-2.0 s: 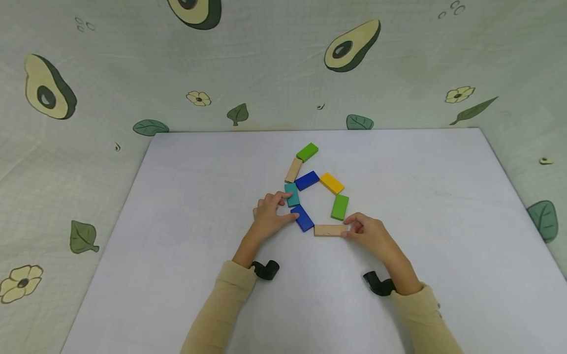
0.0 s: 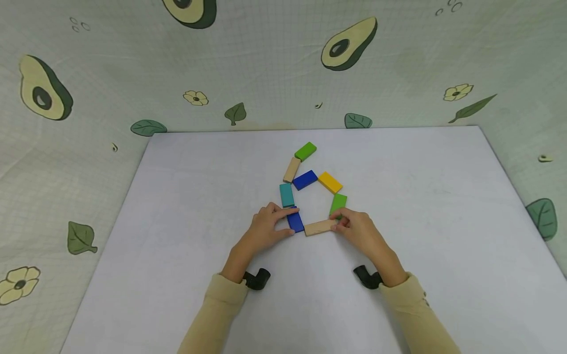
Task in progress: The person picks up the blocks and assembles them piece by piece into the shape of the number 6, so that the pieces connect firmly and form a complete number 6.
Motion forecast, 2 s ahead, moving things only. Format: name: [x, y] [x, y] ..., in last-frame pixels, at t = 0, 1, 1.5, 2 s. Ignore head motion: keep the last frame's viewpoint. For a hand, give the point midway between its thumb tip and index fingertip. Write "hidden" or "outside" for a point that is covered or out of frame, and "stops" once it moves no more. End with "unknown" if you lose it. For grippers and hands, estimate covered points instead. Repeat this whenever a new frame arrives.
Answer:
left hand: [297, 223] [296, 221] [281, 197] unknown
right hand: [335, 225] [336, 225] [346, 212] unknown

